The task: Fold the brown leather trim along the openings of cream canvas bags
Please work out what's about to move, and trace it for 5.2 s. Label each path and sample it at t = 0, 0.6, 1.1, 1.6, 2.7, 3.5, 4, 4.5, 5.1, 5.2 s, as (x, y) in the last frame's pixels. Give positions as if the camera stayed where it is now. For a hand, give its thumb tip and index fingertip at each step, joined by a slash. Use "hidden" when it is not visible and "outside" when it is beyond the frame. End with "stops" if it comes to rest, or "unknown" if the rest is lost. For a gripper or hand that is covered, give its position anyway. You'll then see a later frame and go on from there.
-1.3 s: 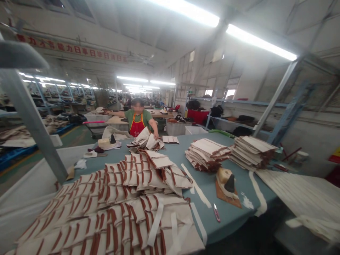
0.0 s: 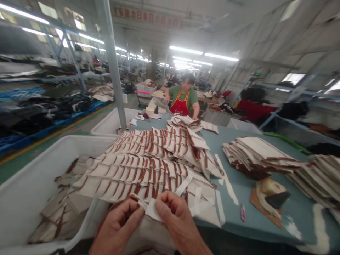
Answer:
cream canvas bag with brown leather trim: (144, 230) (118, 250) (115, 242) (113, 246) (115, 250) outside (116, 254) outside stops
white fabric strip: (153, 210) (132, 230) (132, 226) (127, 222) (126, 228) (128, 233) (133, 253) outside outside outside
left hand: (139, 209)/(134, 227) (115, 218)/(115, 241) (120, 215)/(125, 232) (122, 213)/(122, 238) unknown
right hand: (152, 204)/(152, 215) (128, 224)/(137, 233) (128, 224)/(134, 235) (129, 214)/(133, 224) (125, 221)/(132, 227) (130, 224)/(135, 232) (124, 232)/(136, 232) (114, 235)/(127, 233) (119, 240)/(119, 216) (114, 254)/(117, 229)

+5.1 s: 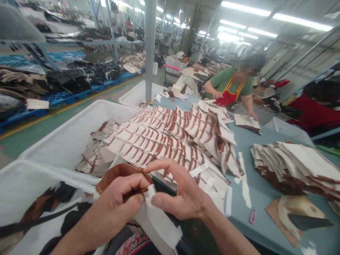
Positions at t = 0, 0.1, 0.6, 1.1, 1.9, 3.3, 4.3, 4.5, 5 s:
cream canvas bag with brown leather trim: (148, 209) (148, 209) (152, 211) (151, 203) (154, 196) (154, 210) (160, 224) (159, 229) (168, 234)
white fabric strip: (160, 221) (163, 225) (162, 223) (160, 218) (166, 213) (164, 227) (165, 244) (166, 251) outside
left hand: (143, 197)/(146, 208) (145, 199)/(149, 209) (154, 195)/(150, 196) (145, 191)/(145, 194) (147, 186)/(153, 196) (151, 196)/(143, 205) (152, 210)/(159, 212) (151, 211)/(154, 227) (165, 222)/(160, 236)
right hand: (150, 193)/(150, 173) (145, 201)/(148, 182) (149, 194)/(158, 195) (153, 190)/(151, 190) (152, 194)/(156, 193) (156, 199)/(155, 199) (161, 218)/(172, 220) (164, 218)/(167, 228) (174, 219)/(169, 229)

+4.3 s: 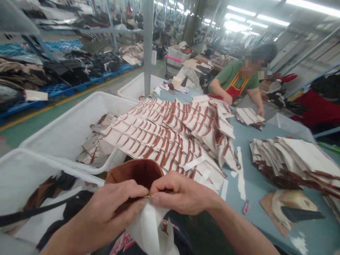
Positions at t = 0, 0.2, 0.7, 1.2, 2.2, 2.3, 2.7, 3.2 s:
cream canvas bag with brown leather trim: (146, 209) (145, 214) (154, 219) (153, 214) (155, 186) (155, 185) (156, 185) (155, 190)
white fabric strip: (150, 228) (150, 235) (156, 241) (163, 238) (164, 203) (164, 202) (163, 201) (161, 206)
left hand: (139, 196)/(147, 199) (138, 197)/(141, 212) (149, 207)/(146, 220) (141, 207)/(140, 218) (145, 176)/(149, 184) (145, 174)/(149, 184) (138, 174)/(142, 188) (139, 176)/(141, 186)
right hand: (147, 204)/(159, 206) (151, 204)/(154, 214) (162, 205)/(156, 215) (149, 209)/(162, 213) (155, 182)/(155, 185) (155, 182)/(156, 184) (154, 182)/(155, 182) (154, 188)/(155, 188)

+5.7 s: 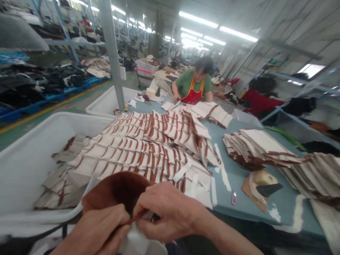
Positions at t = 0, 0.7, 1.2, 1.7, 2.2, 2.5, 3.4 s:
cream canvas bag with brown leather trim: (127, 220) (124, 234) (135, 222) (133, 221) (153, 224) (145, 226) (143, 229)
white fabric strip: (137, 239) (132, 250) (143, 249) (136, 251) (128, 254) outside outside
right hand: (139, 228)/(134, 223) (133, 225)/(138, 226) (143, 220)/(149, 214) (150, 215)/(157, 205) (138, 216)/(149, 203) (138, 221)/(143, 206) (138, 207)/(140, 206)

